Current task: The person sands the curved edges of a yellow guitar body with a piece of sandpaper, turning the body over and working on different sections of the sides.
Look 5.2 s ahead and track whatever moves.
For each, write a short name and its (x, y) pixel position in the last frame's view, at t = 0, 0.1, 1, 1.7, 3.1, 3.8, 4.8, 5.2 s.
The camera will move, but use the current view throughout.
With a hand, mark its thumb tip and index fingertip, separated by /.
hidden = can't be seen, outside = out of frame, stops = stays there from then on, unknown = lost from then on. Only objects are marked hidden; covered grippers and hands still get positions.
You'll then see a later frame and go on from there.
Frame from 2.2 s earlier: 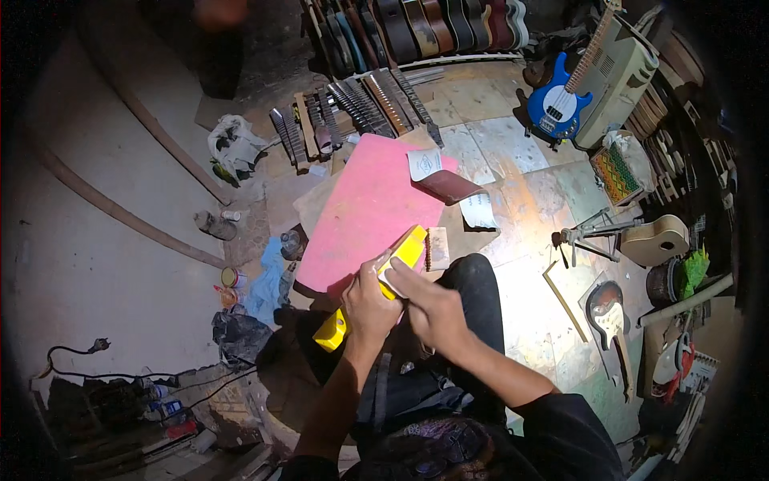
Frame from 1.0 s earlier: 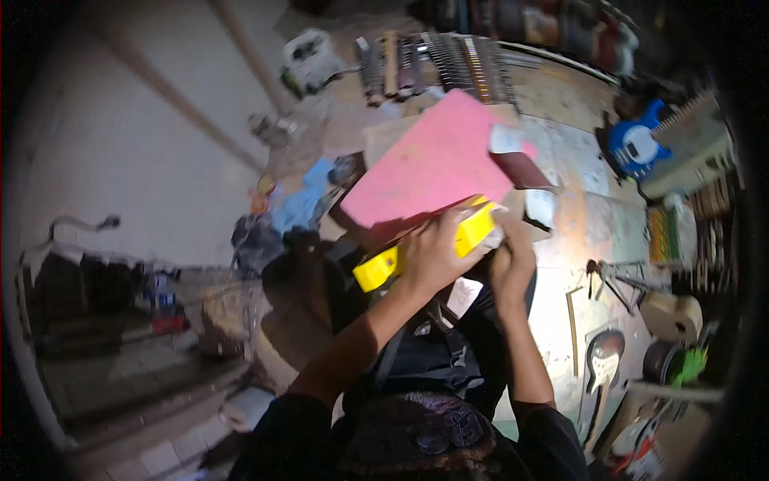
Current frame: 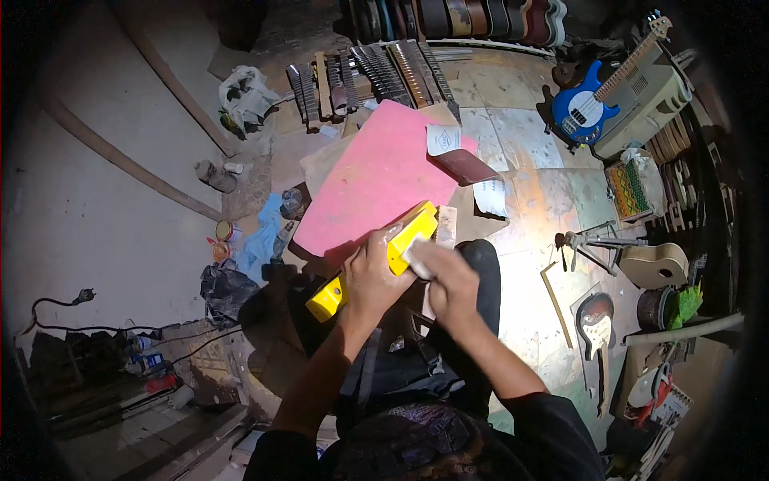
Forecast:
yellow guitar body: (377, 257) (379, 256) (360, 240) (329, 253) (340, 241) (332, 244) stops
small folded piece of sandpaper: (416, 256) (435, 222) (434, 235) (412, 234) (410, 232) stops
left hand: (414, 254)/(393, 227) (416, 253)/(396, 226) (359, 245)/(335, 222) (248, 240)/(266, 235) (305, 230)/(281, 214) (294, 239)/(268, 217) (298, 235)/(269, 229) (275, 233)/(268, 225)
right hand: (440, 265)/(418, 246) (453, 248)/(435, 227) (437, 262)/(429, 230) (419, 262)/(414, 226) (415, 261)/(413, 222) (411, 261)/(407, 222) stops

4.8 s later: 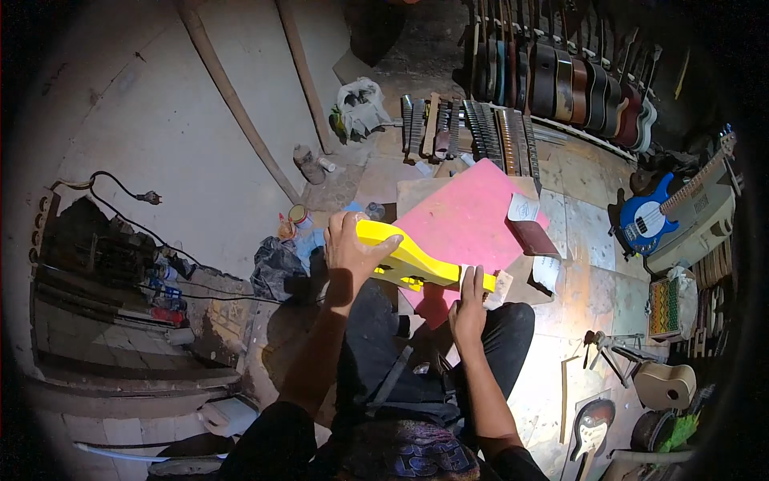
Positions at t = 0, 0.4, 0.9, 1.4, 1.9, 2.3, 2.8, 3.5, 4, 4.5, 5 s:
yellow guitar body: (408, 261) (406, 261) (405, 263) (404, 262) (404, 261) (404, 261) (403, 263) (403, 265) (403, 264) (420, 268) (425, 264)
small folded piece of sandpaper: (467, 275) (468, 276) (466, 276) (462, 277) (463, 276) (463, 275) (462, 276) (461, 278) (466, 280) (455, 274) (494, 277)
left hand: (386, 237)/(364, 221) (368, 227)/(363, 219) (374, 228)/(355, 222) (376, 235)/(353, 219) (374, 241)/(356, 218) (375, 241)/(358, 220) (367, 238)/(354, 226) (368, 234)/(353, 230) (373, 240)/(362, 222) (414, 273)/(399, 244) (395, 277)/(375, 257)
right hand: (460, 304)/(473, 268) (461, 303)/(473, 268) (459, 305)/(471, 269) (455, 306)/(468, 271) (456, 304)/(469, 268) (457, 304)/(469, 269) (456, 305)/(468, 270) (453, 307)/(467, 273) (458, 308)/(473, 273) (458, 299)/(460, 267) (491, 296)/(491, 273)

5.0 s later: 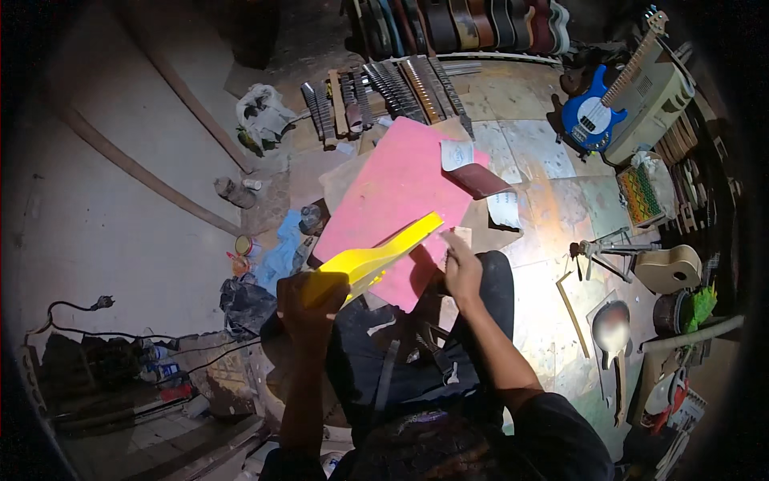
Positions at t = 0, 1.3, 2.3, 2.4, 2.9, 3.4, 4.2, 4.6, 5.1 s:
yellow guitar body: (367, 262) (381, 276) (379, 270) (381, 272) (379, 270) (380, 267) (381, 264) (382, 268) (385, 274)
small folded piece of sandpaper: (449, 238) (427, 225) (411, 238) (426, 222) (404, 244) (419, 248) (412, 234) (432, 226) (416, 248)
left hand: (342, 287)/(312, 277) (426, 263)/(399, 241) (418, 255)/(390, 236) (423, 257)/(396, 236) (411, 252)/(389, 235) (400, 253)/(388, 237) (413, 253)/(386, 235) (424, 255)/(397, 238) (426, 266)/(398, 249)
right hand: (455, 258)/(445, 235) (452, 259)/(432, 229) (444, 254)/(419, 225) (451, 253)/(429, 224) (433, 274)/(403, 242) (430, 285)/(406, 254) (432, 264)/(409, 232) (453, 256)/(432, 225) (444, 274)/(420, 240)

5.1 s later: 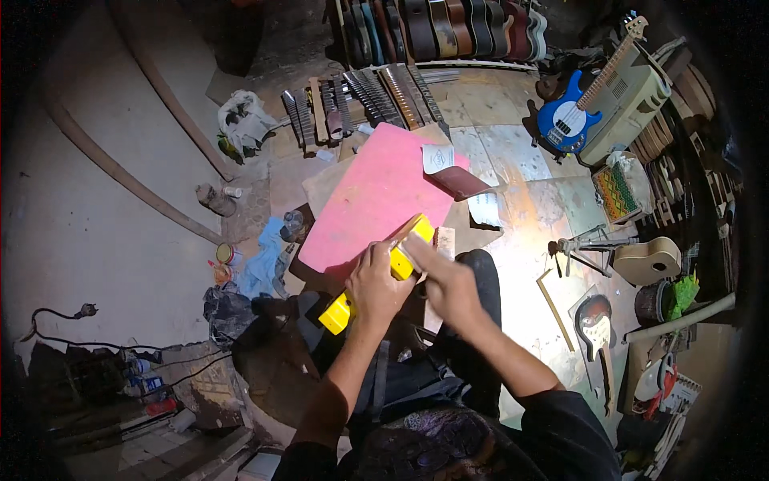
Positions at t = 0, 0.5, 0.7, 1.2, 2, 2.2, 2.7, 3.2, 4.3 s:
yellow guitar body: (379, 272) (388, 274) (393, 271) (385, 270) (381, 264) (382, 264) (389, 263) (386, 262) (378, 232)
small folded piece of sandpaper: (408, 245) (414, 272) (445, 243) (410, 274) (406, 248) (421, 224) (431, 217) (419, 232) (421, 223)
left hand: (418, 263)/(390, 247) (428, 284)/(404, 265) (431, 283)/(410, 264) (425, 272)/(404, 249) (414, 266)/(388, 246) (414, 264)/(385, 244) (418, 261)/(391, 242) (414, 261)/(384, 243) (376, 227)/(352, 214)
right hand: (436, 269)/(412, 237) (445, 285)/(419, 273) (458, 265)/(434, 248) (441, 285)/(416, 262) (428, 280)/(407, 248) (433, 257)/(420, 226) (442, 247)/(429, 220) (438, 259)/(420, 226) (425, 238)/(412, 218)

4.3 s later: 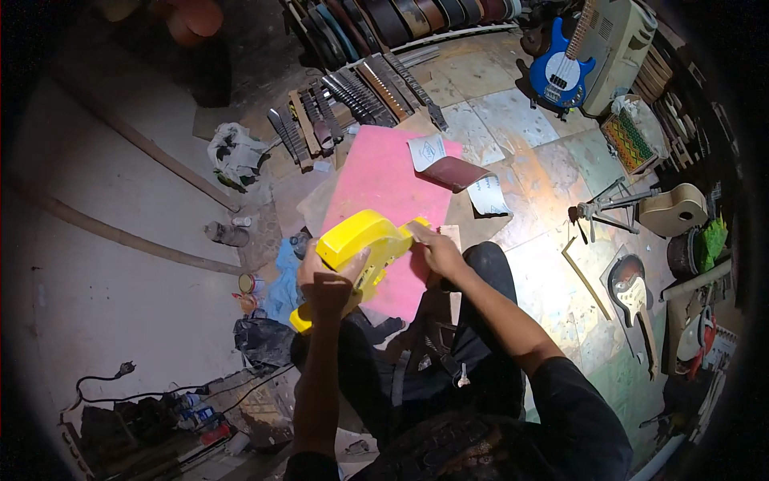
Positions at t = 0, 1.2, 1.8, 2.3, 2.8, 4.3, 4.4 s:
yellow guitar body: (364, 256) (361, 256) (360, 256) (357, 256) (362, 254) (347, 248) (349, 248)
small folded piece of sandpaper: (417, 228) (361, 249) (393, 221) (389, 228) (417, 232) (345, 232) (374, 214)
left hand: (361, 252)/(334, 244) (370, 266)/(335, 237) (365, 264)/(331, 238) (361, 261)/(328, 236) (358, 260)/(327, 238) (315, 242)/(314, 229) (317, 240)/(316, 227)
right hand: (424, 243)/(406, 226) (368, 280)/(351, 252) (395, 245)/(391, 209) (389, 254)/(385, 222) (407, 254)/(409, 226) (349, 263)/(343, 226) (359, 251)/(359, 214)

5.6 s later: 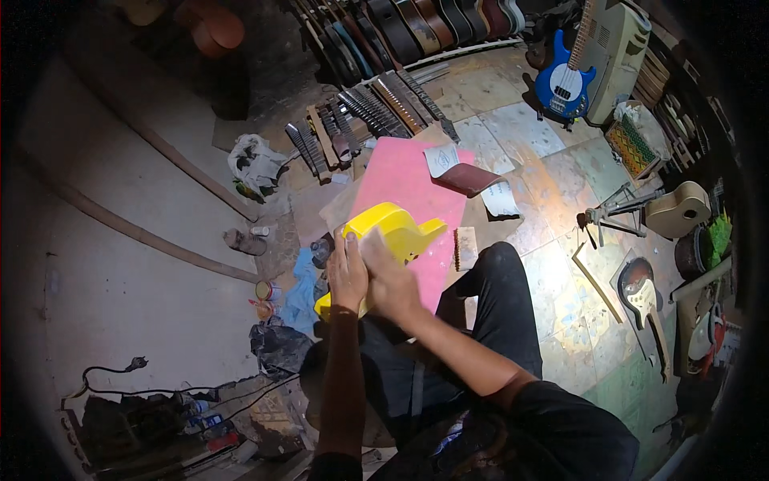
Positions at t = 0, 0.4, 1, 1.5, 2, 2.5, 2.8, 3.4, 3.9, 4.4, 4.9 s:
yellow guitar body: (379, 247) (386, 244) (378, 244) (378, 244) (374, 245) (384, 249) (395, 247) (391, 251) (381, 265) (385, 274) (390, 284)
small folded piece of sandpaper: (371, 242) (425, 225) (438, 266) (436, 266) (435, 266) (439, 243) (442, 226) (439, 231) (401, 230) (401, 237) (407, 243)
left hand: (350, 237)/(349, 228) (369, 233)/(340, 214) (355, 215)/(325, 208) (351, 213)/(320, 210) (326, 220)/(316, 210) (374, 237)/(342, 225) (396, 245)/(358, 229) (400, 248)/(365, 234) (413, 252)/(380, 240) (415, 254)/(390, 239) (428, 258)/(397, 244)
right hand: (378, 269)/(370, 239) (425, 243)/(426, 215) (443, 279)/(435, 256) (439, 277)/(433, 258) (437, 277)/(432, 259) (438, 259)/(429, 234) (449, 236)/(435, 220) (446, 241)/(435, 229) (432, 258)/(398, 230) (435, 264)/(399, 238) (438, 265)/(403, 242)

